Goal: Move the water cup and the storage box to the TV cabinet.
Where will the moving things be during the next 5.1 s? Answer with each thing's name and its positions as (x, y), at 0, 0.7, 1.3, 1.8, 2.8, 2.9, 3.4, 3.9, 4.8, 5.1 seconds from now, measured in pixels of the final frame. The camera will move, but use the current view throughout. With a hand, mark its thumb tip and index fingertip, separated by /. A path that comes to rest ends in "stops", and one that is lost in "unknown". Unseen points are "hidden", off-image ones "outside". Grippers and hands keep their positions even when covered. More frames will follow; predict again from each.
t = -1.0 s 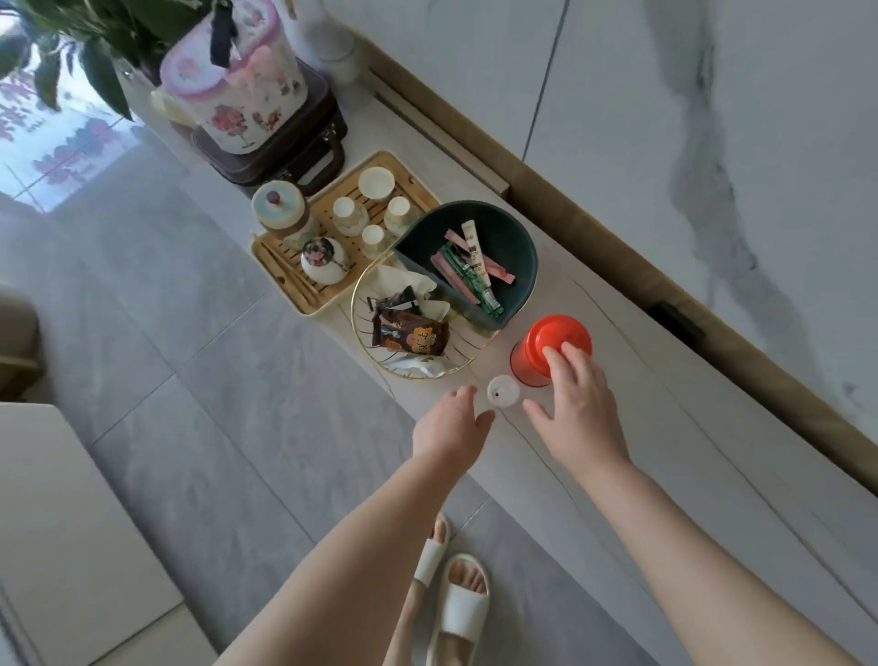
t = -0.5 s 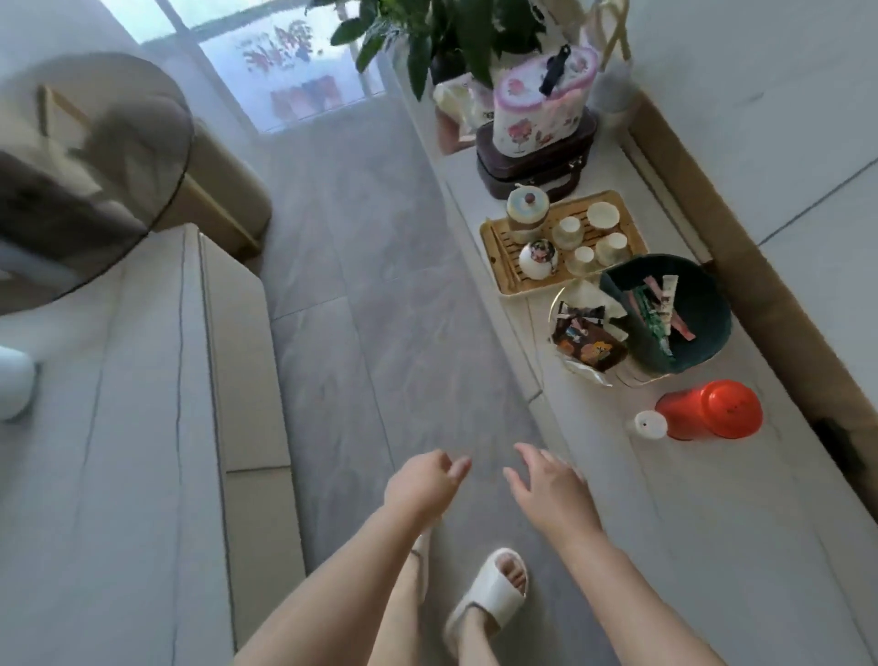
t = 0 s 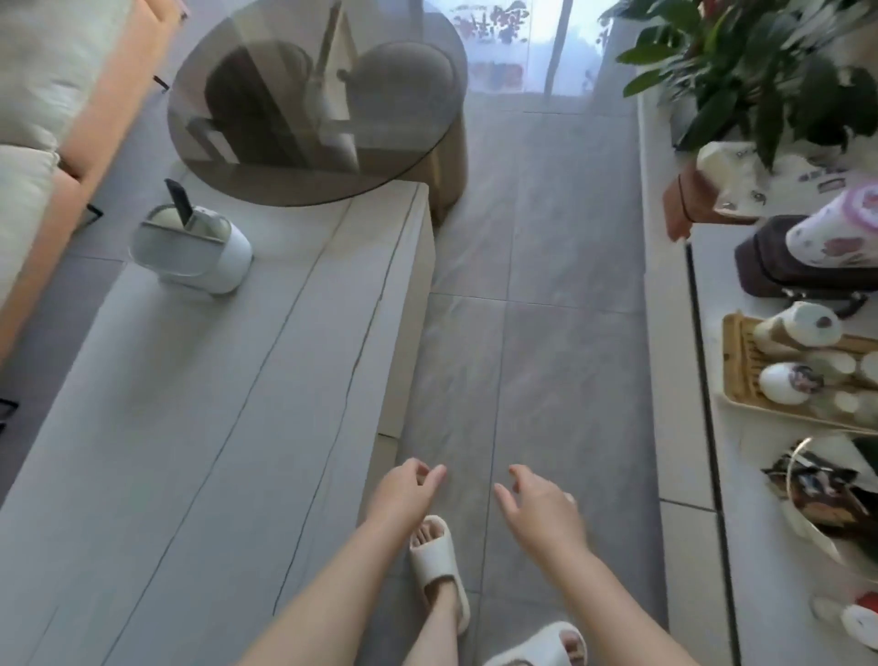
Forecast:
grey-lidded storage box with remotes: (192, 251) (192, 251) (192, 251) (209, 252) (270, 240) (286, 233) (439, 231) (793, 465) outside outside
left hand: (440, 463)/(428, 472) (236, 365)/(243, 384) (171, 279)/(166, 292) (175, 262)/(169, 272) (232, 252)/(217, 254) (249, 246)/(234, 246) (401, 260)/(374, 241) (822, 589)/(694, 452) outside outside
right hand: (497, 479)/(508, 465) (259, 335)/(278, 323) (209, 264)/(231, 260) (208, 252)/(234, 227) (273, 248)/(308, 220) (290, 244)/(331, 215) (454, 272)/(513, 252) outside outside outside

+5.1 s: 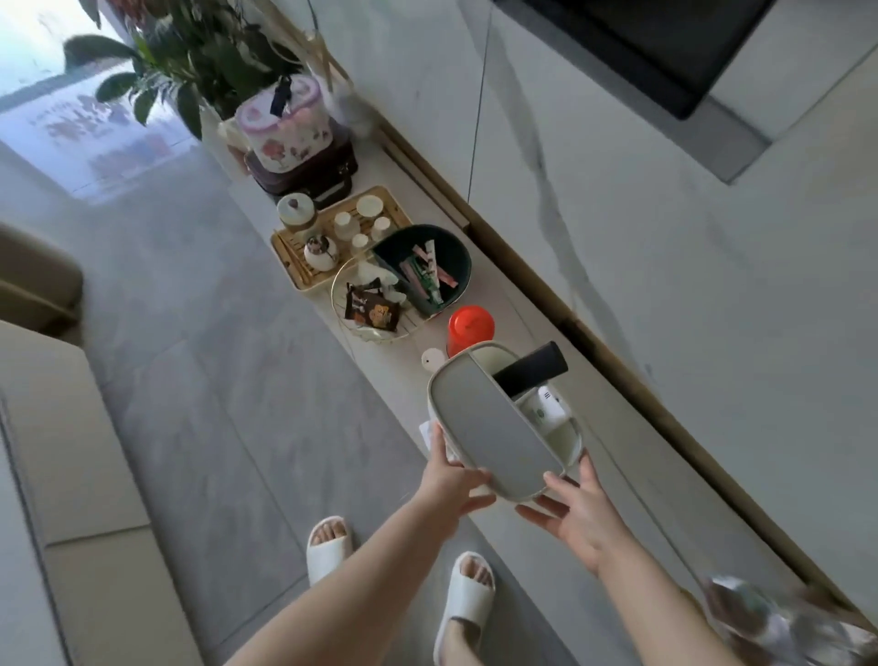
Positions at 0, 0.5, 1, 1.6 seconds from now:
grey-lidded storage box with remotes: (505, 422) (518, 426) (516, 433) (522, 459)
left hand: (492, 483)/(440, 419) (505, 474)/(466, 425) (502, 476)/(471, 427) (482, 480)/(478, 454)
right hand: (541, 477)/(565, 440) (549, 476)/(568, 439) (546, 483)/(561, 451) (548, 500)/(562, 465)

